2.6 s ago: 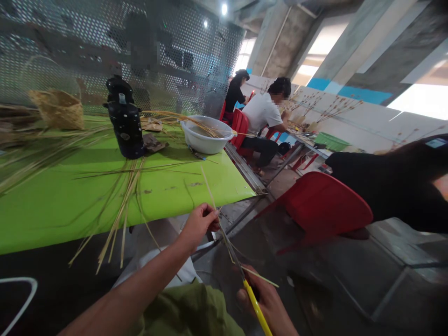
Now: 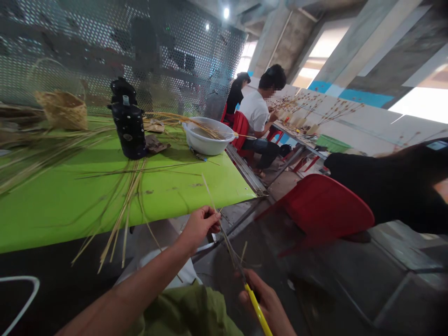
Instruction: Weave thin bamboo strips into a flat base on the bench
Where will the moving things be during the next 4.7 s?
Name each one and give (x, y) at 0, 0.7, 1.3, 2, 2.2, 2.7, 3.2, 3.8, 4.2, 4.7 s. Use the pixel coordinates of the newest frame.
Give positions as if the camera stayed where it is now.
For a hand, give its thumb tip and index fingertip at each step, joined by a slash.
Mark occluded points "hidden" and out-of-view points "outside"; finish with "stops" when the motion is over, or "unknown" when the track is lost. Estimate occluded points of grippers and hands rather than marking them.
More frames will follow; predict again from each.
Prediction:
scissors with red and yellow handles: (245, 282) (245, 283) (245, 282) (246, 283) (245, 283) (247, 280) (254, 261) (229, 183) stops
thin split bamboo strip: (218, 218) (217, 218) (218, 220) (218, 219) (217, 219) (224, 231) (219, 225) (210, 218) (211, 217) (214, 217)
left hand: (226, 214)/(217, 219) (219, 207)/(212, 211) (222, 210)/(214, 215) (221, 209)/(215, 213) (219, 207)/(213, 212) (227, 218)/(219, 222) (218, 210)/(213, 215) (211, 204)/(206, 209) (212, 200)/(206, 206) (217, 203)/(211, 208)
right hand: (238, 289)/(235, 283) (239, 294)/(234, 283) (237, 291)/(233, 283) (239, 293)/(235, 282) (238, 292)/(233, 282) (239, 287)/(234, 276) (249, 269)/(246, 252) (237, 192)/(231, 181) (229, 197)/(226, 196) (215, 213)/(217, 217)

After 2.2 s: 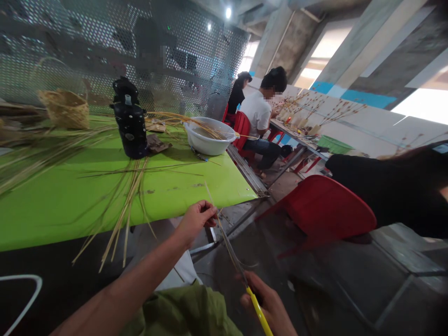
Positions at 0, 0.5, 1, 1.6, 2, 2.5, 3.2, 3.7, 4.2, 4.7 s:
scissors with red and yellow handles: (246, 284) (248, 281) (255, 263) (230, 183) stops
thin split bamboo strip: (218, 219) (225, 231) (220, 225) (211, 218) (213, 218) (215, 217) (219, 217) (219, 217) (222, 217) (222, 220)
left hand: (221, 208)/(214, 212) (229, 219)/(220, 223) (220, 211)/(214, 215) (213, 204)/(207, 209) (213, 201)/(207, 206) (219, 204)/(212, 208) (224, 209)/(216, 214) (221, 211)/(215, 216) (221, 220)/(220, 224) (225, 213)/(219, 218)
right hand: (239, 293)/(234, 283) (240, 288)/(235, 277) (250, 270)/(247, 253) (239, 192)/(232, 181) (230, 197)/(227, 196) (216, 213)/(218, 217) (219, 213)/(223, 218) (220, 214)/(224, 220) (224, 204)/(225, 209) (222, 209)/(226, 214)

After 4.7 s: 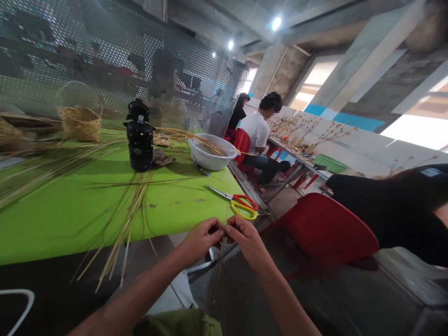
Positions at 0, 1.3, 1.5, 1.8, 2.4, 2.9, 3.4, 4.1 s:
thin split bamboo strip: (224, 238) (213, 249) (213, 244) (216, 216) (196, 185) (142, 152) (97, 156) (88, 150)
left hand: (227, 231)/(221, 236) (227, 229)/(220, 236) (224, 227)/(216, 233) (225, 214)/(217, 217) (202, 180)/(201, 185) (133, 141)/(130, 143) (81, 131)/(66, 135) (60, 137)/(48, 137)
right hand: (224, 226)/(228, 231) (230, 224)/(234, 231) (235, 222)/(238, 230) (239, 205)/(240, 210) (218, 205)/(211, 212) (213, 212)/(207, 217) (203, 195)/(201, 191) (155, 192)/(156, 193)

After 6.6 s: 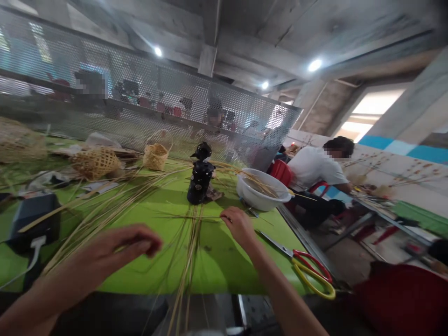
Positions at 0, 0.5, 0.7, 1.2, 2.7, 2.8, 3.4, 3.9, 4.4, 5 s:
bunch of thin bamboo strips: (198, 218) (203, 216) (200, 217) (195, 219) (175, 205) (178, 202) (193, 205) stops
left hand: (157, 247)/(160, 236) (192, 213)/(189, 208) (189, 214)/(187, 211) (183, 217)/(186, 207) (174, 187)/(179, 194) (178, 189)/(182, 196) (194, 201)/(195, 209) (194, 201)/(196, 207) (195, 203)/(201, 210) (196, 204)/(201, 212)
right hand: (223, 216)/(219, 218) (219, 216)/(215, 217) (217, 220)/(214, 216) (213, 219)/(207, 210) (178, 208)/(181, 219) (187, 201)/(189, 210) (196, 195)/(194, 199) (196, 197)/(195, 198) (194, 198)/(195, 200) (192, 201)/(192, 201)

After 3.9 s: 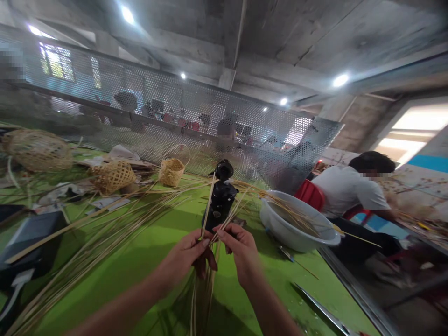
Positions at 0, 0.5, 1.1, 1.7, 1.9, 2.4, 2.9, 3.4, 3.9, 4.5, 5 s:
bunch of thin bamboo strips: (211, 240) (211, 240) (211, 242) (209, 242) (210, 240) (237, 229) (241, 229) (235, 231) (232, 238) (235, 236) (247, 229)
single thin bamboo strip: hidden hidden hidden hidden hidden hidden hidden (172, 202) (215, 234) (225, 232) hidden
left hand: (215, 239)/(216, 244) (216, 242)/(222, 249) (217, 244)/(222, 253) (216, 244)/(221, 253) (216, 244)/(219, 259) (199, 243)/(201, 249) (141, 225)/(142, 225) (166, 208)/(166, 212) (214, 241)/(207, 239) (217, 249)/(210, 246) (183, 222)/(182, 228)
right hand: (217, 231)/(215, 232) (215, 233)/(215, 234) (212, 237)/(211, 235) (211, 235)/(211, 239) (211, 237)/(210, 240) (235, 224)/(232, 230) (240, 220)/(235, 227) (233, 222)/(228, 229) (230, 223)/(223, 223) (236, 218)/(230, 223) (245, 218)/(242, 227)

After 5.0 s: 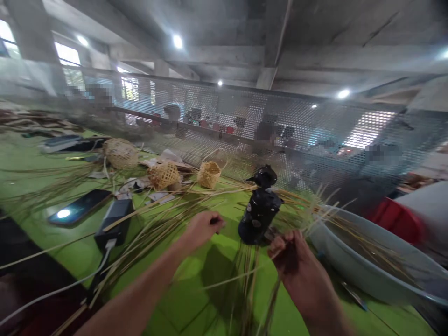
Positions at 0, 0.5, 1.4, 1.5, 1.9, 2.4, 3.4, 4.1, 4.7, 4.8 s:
bunch of thin bamboo strips: (295, 245) (289, 250) (287, 247) (285, 245) (286, 242) (298, 244) (309, 244) (302, 248) (303, 246) (301, 245)
single thin bamboo strip: hidden hidden (206, 198) (209, 199) (239, 220) (263, 239) hidden hidden hidden hidden
single thin bamboo strip: hidden hidden hidden hidden hidden hidden hidden (182, 202) (195, 189) (197, 188)
left hand: (221, 223)/(219, 228) (184, 211)/(185, 210) (202, 201)/(202, 204) (207, 202)/(206, 204) (238, 224)/(233, 223) (243, 241)/(245, 243) (189, 192)/(191, 191) (176, 208)/(178, 209) (187, 191)/(187, 190) (188, 188)/(188, 189)
right hand: (295, 231)/(289, 241) (288, 231)/(282, 236) (285, 232)/(276, 236) (283, 232)/(273, 236) (281, 231)/(269, 224) (293, 227)/(282, 227) (310, 231)/(303, 226) (301, 230)/(292, 230) (298, 229)/(287, 230) (298, 229)/(286, 230)

